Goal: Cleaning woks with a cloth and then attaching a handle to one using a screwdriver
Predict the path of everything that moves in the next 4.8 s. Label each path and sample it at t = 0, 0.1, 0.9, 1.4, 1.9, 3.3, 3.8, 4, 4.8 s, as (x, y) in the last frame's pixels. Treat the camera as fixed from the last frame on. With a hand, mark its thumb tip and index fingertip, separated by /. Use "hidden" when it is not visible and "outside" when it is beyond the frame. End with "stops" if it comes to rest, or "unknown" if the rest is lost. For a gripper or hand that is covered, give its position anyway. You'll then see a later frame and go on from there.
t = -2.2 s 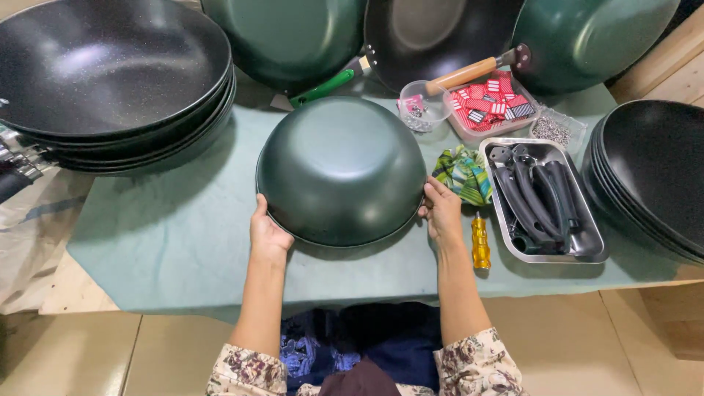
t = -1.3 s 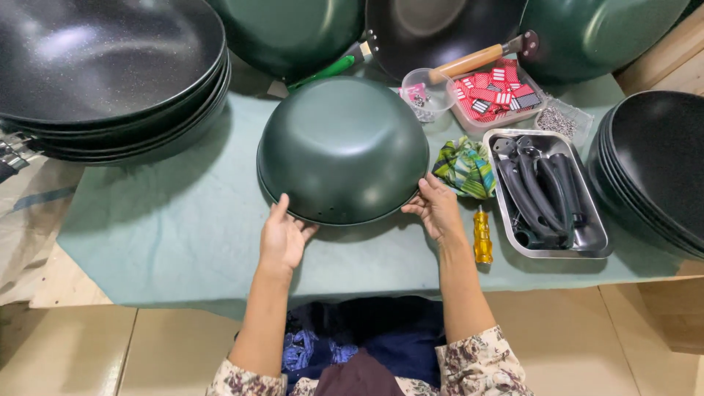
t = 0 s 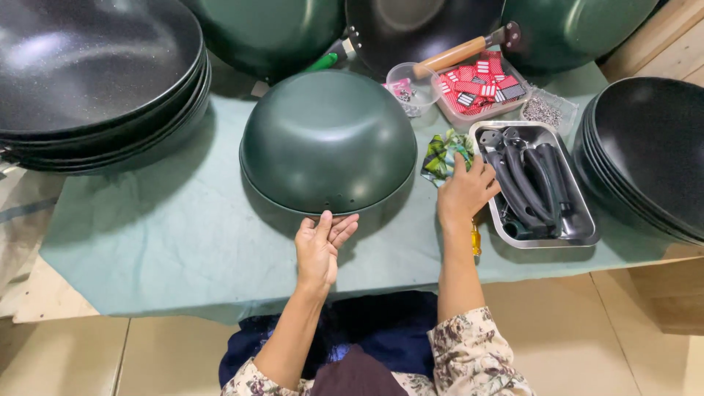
dark green wok without a handle: (328, 143) (328, 142) (327, 136) (325, 139) (324, 147) (322, 162) stops
green patterned cloth: (445, 155) (445, 155) (411, 178) (380, 210) (349, 234) (333, 253) stops
black wok handle with metal bracket: (523, 176) (523, 176) (523, 176) (523, 176) (523, 176) (523, 176) (523, 176) (527, 188) (331, 123)
left hand: (326, 211)/(327, 213) (326, 211)/(327, 213) (317, 202)/(320, 204) (319, 207)/(323, 208) (320, 220)/(322, 218) (490, 218)/(503, 208) (534, 218)/(532, 207) (527, 211)/(525, 202) (335, 149)/(330, 124)
right hand: (450, 181)/(457, 158) (454, 175)/(458, 160) (380, 208)/(392, 193) (371, 213)/(378, 212) (345, 229)/(350, 236) (548, 199)/(552, 188) (541, 207)/(554, 186) (553, 199)/(563, 179) (345, 163)/(346, 137)

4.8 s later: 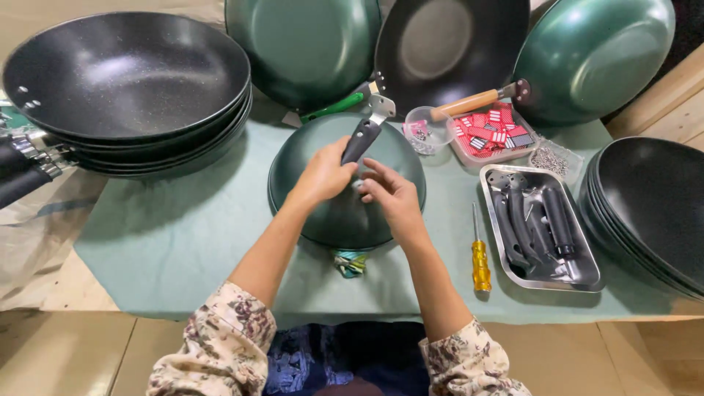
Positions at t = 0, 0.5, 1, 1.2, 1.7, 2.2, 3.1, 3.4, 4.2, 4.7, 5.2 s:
black wok handle with metal bracket: (356, 147) (329, 153) (330, 154) (329, 154) (310, 148) stops
left hand: (360, 168)/(358, 147) (317, 159)/(337, 149) (314, 163)/(338, 148) (329, 159)/(343, 144) (422, 123)/(429, 121) (427, 123)/(417, 128) (423, 119)/(413, 125) (420, 121)/(414, 123) (432, 163)/(442, 163) (430, 222)/(437, 216) (422, 223)/(436, 213)
right hand: (369, 181)/(372, 159) (380, 153)/(374, 138) (371, 147)/(370, 132) (381, 140)/(379, 128) (441, 128)/(440, 118) (419, 134)/(420, 136) (417, 129)/(417, 135) (418, 127)/(420, 133) (435, 172)/(429, 164) (448, 218)/(449, 207) (457, 226)/(459, 219)

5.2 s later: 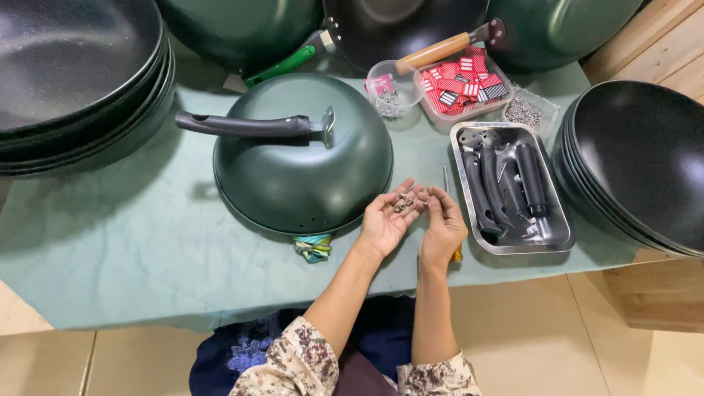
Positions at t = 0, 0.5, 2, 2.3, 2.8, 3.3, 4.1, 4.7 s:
left hand: (396, 196)/(410, 182) (386, 182)/(409, 180) (380, 175)/(411, 169) stops
right hand: (433, 197)/(435, 190) (413, 198)/(409, 189) (423, 195)/(425, 184) (434, 196)/(436, 183) (440, 197)/(441, 182) (414, 194)/(416, 185) (418, 195)/(416, 186) (409, 193)/(406, 185)

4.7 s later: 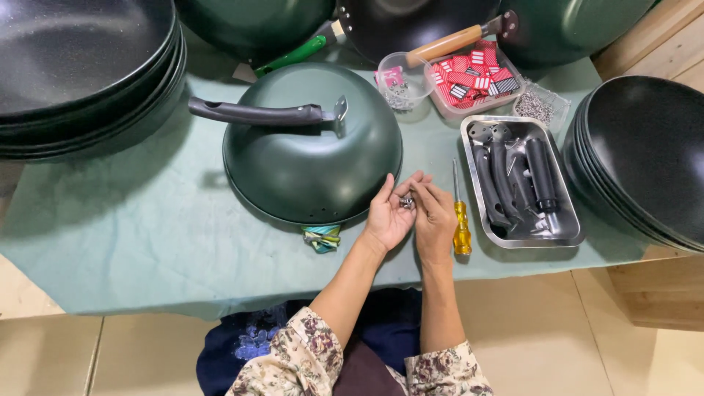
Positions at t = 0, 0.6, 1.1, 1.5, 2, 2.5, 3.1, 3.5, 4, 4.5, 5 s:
handful of small silver screws and nuts: (407, 201) (409, 205) (412, 210) (418, 212) (418, 214) (419, 212) (420, 212) (418, 209) (425, 211) (431, 213) (431, 213)
left hand: (389, 175)/(420, 173) (394, 176)/(424, 175) (399, 181)/(429, 180) (407, 187)/(432, 188) (407, 188)/(432, 189) (409, 187)/(432, 189) (409, 187)/(434, 187) (412, 189)/(430, 176) (427, 212)/(450, 191) (425, 212)/(436, 181) (414, 187)/(422, 175)
right hand: (415, 192)/(413, 184) (429, 175)/(427, 169) (422, 77)/(423, 76) (409, 91)/(410, 87) (406, 89)/(408, 86) (408, 88)/(408, 86) (408, 87)/(408, 84) (420, 96)/(424, 96) (444, 212)/(443, 211) (439, 218)/(441, 216) (423, 235)/(431, 230)

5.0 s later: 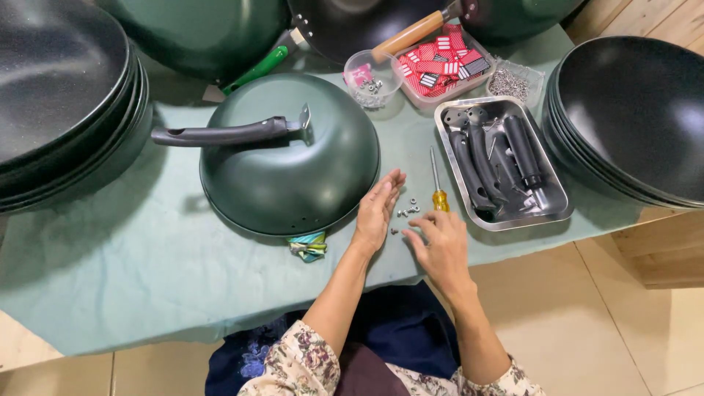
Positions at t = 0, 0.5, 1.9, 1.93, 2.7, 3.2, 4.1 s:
black wok handle with metal bracket: (232, 134) (232, 134) (232, 134) (232, 134) (264, 159) (323, 219) (367, 247)
left hand: (390, 184)/(397, 170) (391, 184)/(399, 171) (299, 166)/(306, 147) (276, 158)/(282, 139) (268, 200)/(251, 179) (293, 256)/(288, 238) (297, 216)/(290, 204)
right hand: (403, 231)/(411, 225) (395, 233)/(400, 229) (378, 198)/(373, 189) (370, 198)/(365, 189) (315, 206)/(306, 191) (324, 242)/(333, 203) (373, 277)/(374, 229)

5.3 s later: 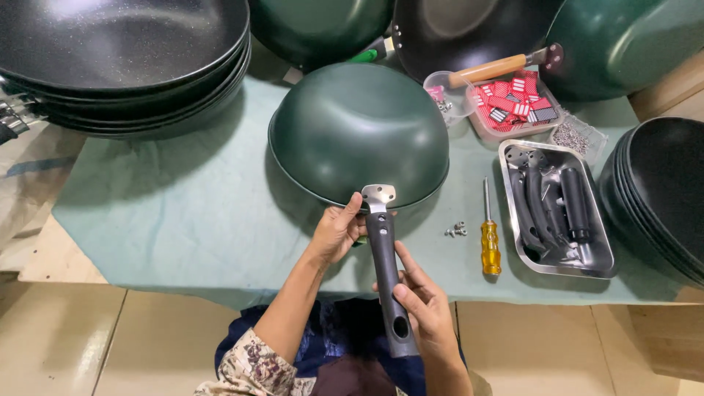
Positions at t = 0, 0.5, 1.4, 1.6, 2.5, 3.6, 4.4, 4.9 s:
black wok handle with metal bracket: (386, 267) (387, 269) (385, 269) (384, 269) (380, 273) (381, 265) (377, 252) (373, 249)
left hand: (358, 196)/(381, 205) (368, 203)/(375, 215) (369, 203)/(384, 207) (371, 206)/(383, 207) (368, 206)/(372, 207) (374, 191)/(377, 199) (370, 178)/(367, 171) (366, 181)/(366, 178)
right hand: (398, 287)/(397, 244) (399, 288)/(398, 248) (393, 288)/(395, 248) (392, 289)/(394, 248) (387, 293)/(391, 250) (408, 283)/(403, 245) (451, 231)/(456, 232) (443, 226)/(446, 223)

